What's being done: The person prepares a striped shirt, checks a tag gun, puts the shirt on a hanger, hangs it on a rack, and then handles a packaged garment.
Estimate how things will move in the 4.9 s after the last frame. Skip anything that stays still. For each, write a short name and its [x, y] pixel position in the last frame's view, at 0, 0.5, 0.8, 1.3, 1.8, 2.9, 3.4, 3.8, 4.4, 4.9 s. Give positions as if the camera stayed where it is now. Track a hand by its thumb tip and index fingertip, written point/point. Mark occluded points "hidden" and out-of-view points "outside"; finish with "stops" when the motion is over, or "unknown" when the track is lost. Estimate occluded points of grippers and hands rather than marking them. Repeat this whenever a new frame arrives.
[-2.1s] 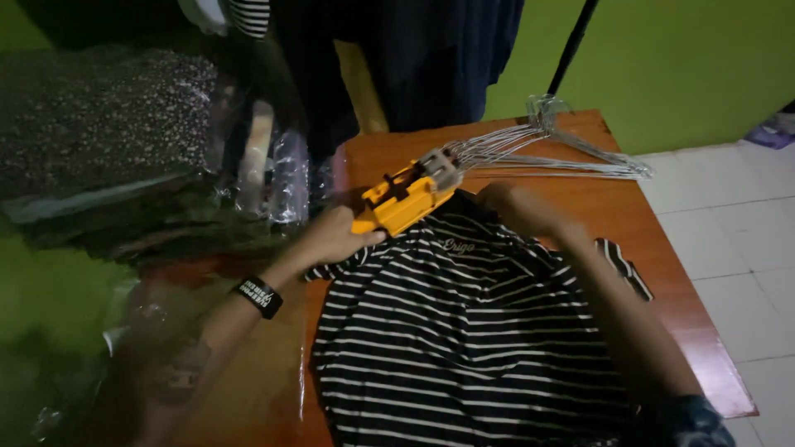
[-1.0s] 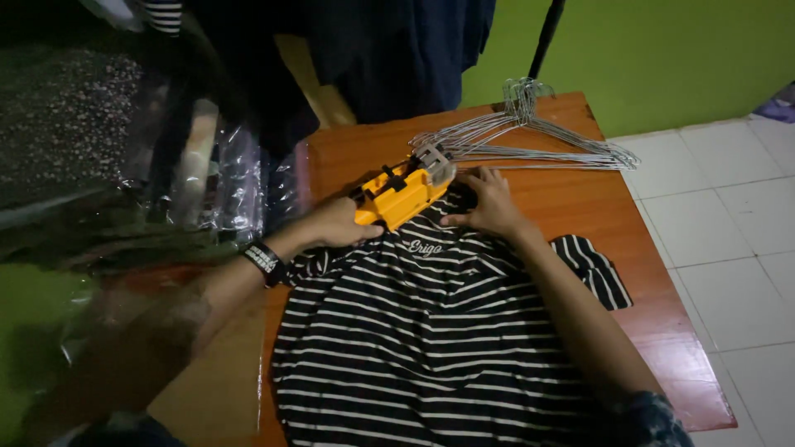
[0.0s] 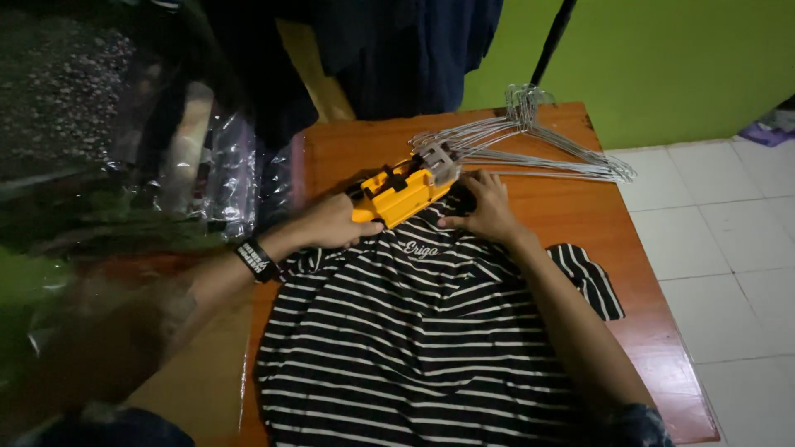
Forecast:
yellow tag gun: [405, 190] [374, 177] [325, 128] hidden [779, 220] [621, 191] [597, 193] [564, 184] stops
black striped Erigo T-shirt: [416, 335] [421, 330] [421, 330] [421, 330] [421, 330] [450, 324] [438, 319] stops
left hand: [380, 230]/[359, 235] [404, 216]/[394, 213] [425, 208]/[410, 207] [472, 226]/[451, 177] [526, 294]/[527, 255] [495, 271]/[532, 267] [500, 188]/[511, 188] [466, 149]/[462, 151] [473, 133]/[475, 132] [479, 120]/[481, 118]
right hand: [440, 227]/[459, 178] [491, 179]/[491, 179] [430, 200]/[459, 134] [544, 140]/[556, 120] [700, 195]/[689, 185] [609, 183]/[600, 177] [603, 188]/[616, 187] [582, 141]/[584, 135] [589, 133]/[582, 133] [595, 132]/[597, 131]

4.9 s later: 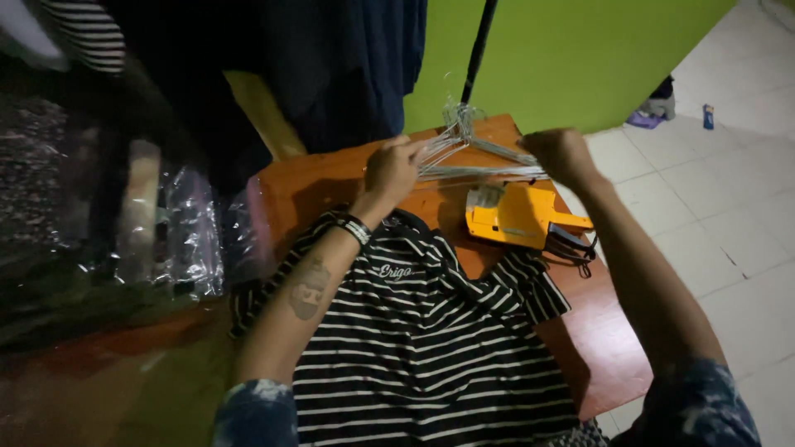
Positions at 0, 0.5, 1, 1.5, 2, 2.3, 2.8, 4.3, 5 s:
black striped Erigo T-shirt: [419, 348] [419, 348] [419, 348] [420, 327] [413, 327] [410, 326] [407, 324] [407, 323] [399, 303]
silver wire hanger: [462, 143] [452, 137] [412, 131] [354, 154] [368, 151] [388, 150] [396, 152] [467, 174] [528, 156]
left hand: [425, 147]/[426, 145] [442, 127]/[441, 133] [407, 117]/[403, 127] [366, 143]/[363, 147] [378, 135]/[369, 147] [394, 134]/[384, 150] [400, 134]/[395, 141] [402, 215]/[400, 210] [362, 179]/[359, 176]
right hand: [524, 146]/[525, 144] [492, 158]/[487, 151] [485, 138]/[473, 157] [434, 208]/[440, 209] [447, 186]/[443, 181] [463, 215]/[441, 188] [466, 197]/[457, 190] [490, 170]/[484, 175] [511, 175]/[501, 172]

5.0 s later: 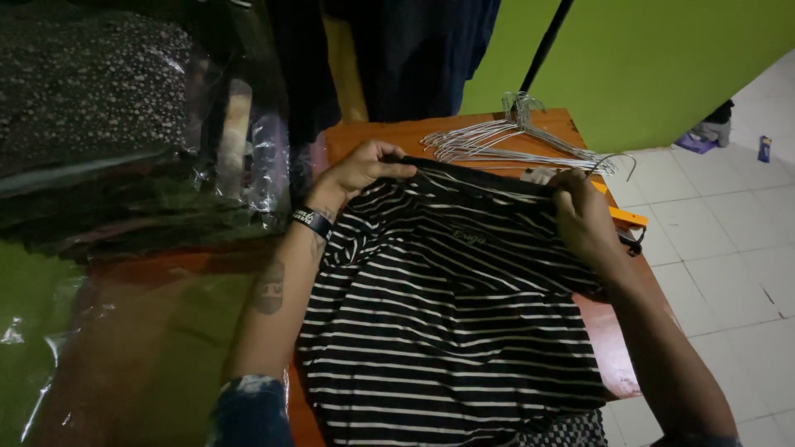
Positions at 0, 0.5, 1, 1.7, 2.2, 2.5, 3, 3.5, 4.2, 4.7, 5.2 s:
black striped Erigo T-shirt: [453, 304] [452, 304] [456, 308] [458, 302] [456, 296] [453, 292] [453, 290] [454, 278] [460, 276] [458, 278] [457, 282]
silver wire hanger: [586, 174] [589, 172] [579, 170] [479, 131] [529, 135] [512, 127] [504, 112] [469, 101] [472, 93] [464, 103] [462, 108]
left hand: [412, 173]/[410, 170] [415, 168]/[414, 163] [419, 180]/[420, 165] [425, 162]/[425, 150] [413, 158]/[410, 150] [391, 145]/[391, 136] [395, 152]/[391, 147] [386, 136]/[383, 132] [384, 128]/[385, 125] [380, 130]/[377, 129] [380, 139]/[377, 138]
right hand: [565, 191]/[554, 186] [568, 190]/[552, 188] [561, 194]/[543, 189] [559, 199]/[556, 178] [565, 169]/[568, 175] [556, 187]/[562, 191] [590, 165]/[584, 158] [574, 160]/[569, 155] [574, 151]/[563, 152] [552, 168]/[551, 173] [553, 166]/[544, 167]

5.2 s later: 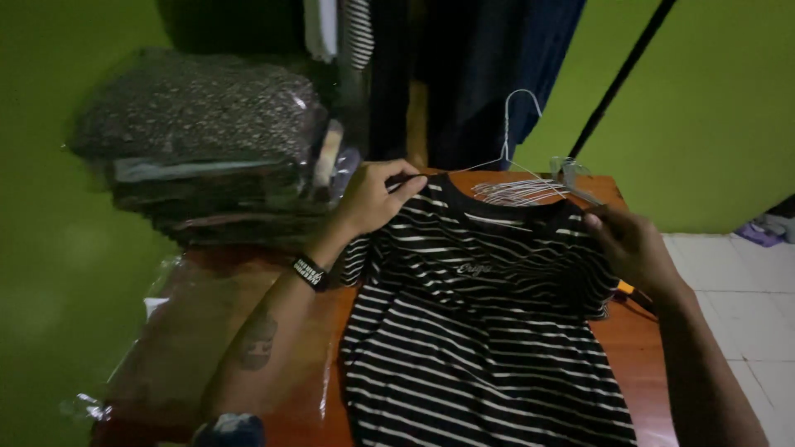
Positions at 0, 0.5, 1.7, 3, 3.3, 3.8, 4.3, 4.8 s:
black striped Erigo T-shirt: [478, 323] [466, 290] [593, 100] outside [593, 23] outside [626, 80] [620, 54]
silver wire hanger: [504, 159] [512, 159] outside outside outside outside outside outside
left hand: [424, 180]/[422, 178] [424, 175]/[420, 175] outside outside outside outside outside outside
right hand: [589, 222]/[581, 221] [592, 226]/[588, 220] outside/[723, 38] outside outside outside outside outside

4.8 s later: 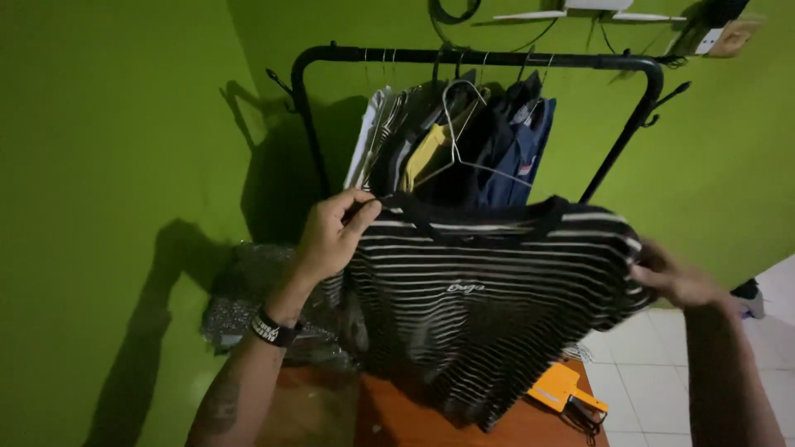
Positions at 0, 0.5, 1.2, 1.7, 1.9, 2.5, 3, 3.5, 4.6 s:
black striped Erigo T-shirt: [478, 298] [461, 314] [438, 318] [368, 319] [342, 310] [340, 305] [340, 295] [382, 273] [386, 208]
silver wire hanger: [456, 161] [483, 199] [415, 190] [366, 194] [343, 187] [337, 182] [329, 146] [391, 119] [404, 85]
bunch of dark clothes on hangers: [472, 147] [472, 147] [472, 147] [472, 147] [452, 158] [465, 173] [471, 189] [478, 187] [474, 176]
left hand: [376, 205]/[378, 202] [397, 231]/[395, 231] [356, 247]/[354, 257] [319, 258]/[321, 275] [300, 254]/[311, 269] [302, 243]/[312, 257] [319, 219]/[335, 224] [386, 178]/[390, 179] [403, 116]/[403, 114]
right hand: [633, 270]/[617, 235] [545, 245]/[538, 251] [543, 223]/[527, 216] [410, 150]/[406, 129] [390, 155]/[384, 141] [418, 166]/[424, 139] [448, 143]/[455, 133] [455, 146]/[455, 135] [439, 154]/[444, 132]

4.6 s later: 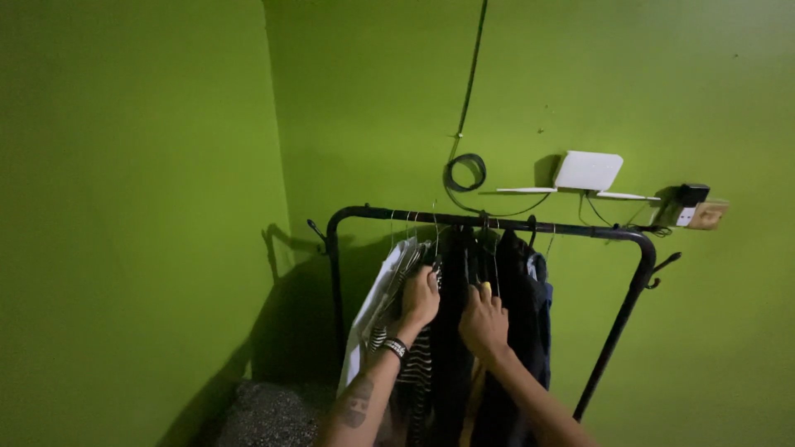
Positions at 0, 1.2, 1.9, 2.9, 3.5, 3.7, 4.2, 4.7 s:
black striped Erigo T-shirt: [416, 354] [426, 360] [419, 358] [421, 357] [417, 368] [415, 366] [410, 375] [408, 375]
silver wire hanger: [436, 248] [434, 267] [427, 269] [436, 268] [438, 272] [435, 269] [427, 272] [425, 270]
bunch of dark clothes on hangers: [499, 329] [496, 332] [488, 335] [487, 341] [487, 340] [482, 341] [478, 344] [476, 344]
left hand: [435, 273]/[434, 271] [430, 312]/[422, 311] [415, 316]/[414, 311] [420, 324]/[428, 306] [421, 314]/[420, 305] [420, 310]/[418, 303] [422, 316]/[411, 307] [414, 303]/[405, 297]
right hand: [467, 307]/[471, 289] [423, 382]/[418, 375] [463, 318]/[466, 303] [442, 337]/[454, 296] [454, 315]/[467, 294] [451, 316]/[461, 289] [437, 315]/[457, 288] [439, 313]/[458, 285]

